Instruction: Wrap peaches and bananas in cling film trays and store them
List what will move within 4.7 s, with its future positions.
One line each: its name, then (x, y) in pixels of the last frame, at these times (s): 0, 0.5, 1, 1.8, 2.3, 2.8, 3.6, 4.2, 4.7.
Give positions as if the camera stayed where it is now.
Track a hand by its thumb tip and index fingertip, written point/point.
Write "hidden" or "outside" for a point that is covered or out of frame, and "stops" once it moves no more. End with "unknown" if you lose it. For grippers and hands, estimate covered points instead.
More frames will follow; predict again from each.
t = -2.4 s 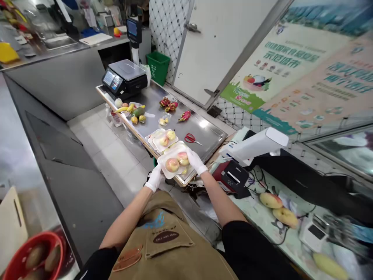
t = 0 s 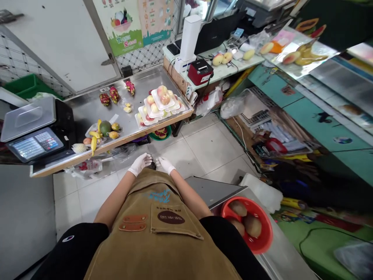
pair of small yellow fruits: (115, 131) (115, 131) (115, 131) (115, 131) (115, 131) (119, 125) (139, 170) (129, 163) (122, 158)
left hand: (147, 153)/(149, 157) (141, 154)/(138, 157) (135, 153)/(133, 157) (122, 144)/(122, 149) (105, 134)/(107, 139) (111, 144)/(111, 150) (123, 177)/(120, 180) (111, 167)/(107, 172) (114, 174)/(110, 178)
right hand: (156, 157)/(155, 160) (156, 156)/(155, 159) (152, 154)/(151, 157) (142, 150)/(144, 152) (118, 140)/(119, 133) (114, 133)/(117, 129) (147, 168)/(140, 167) unknown

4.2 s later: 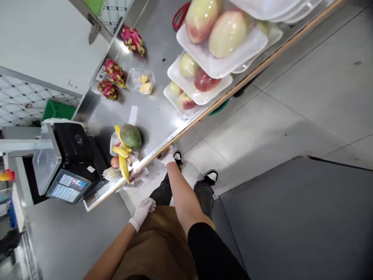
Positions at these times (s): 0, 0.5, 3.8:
pair of small yellow fruits: (179, 175) (166, 167) hidden
red apple: (115, 162) hidden (104, 180)
left hand: (157, 198)/(155, 204) (165, 200)/(162, 206) (94, 180)/(105, 174)

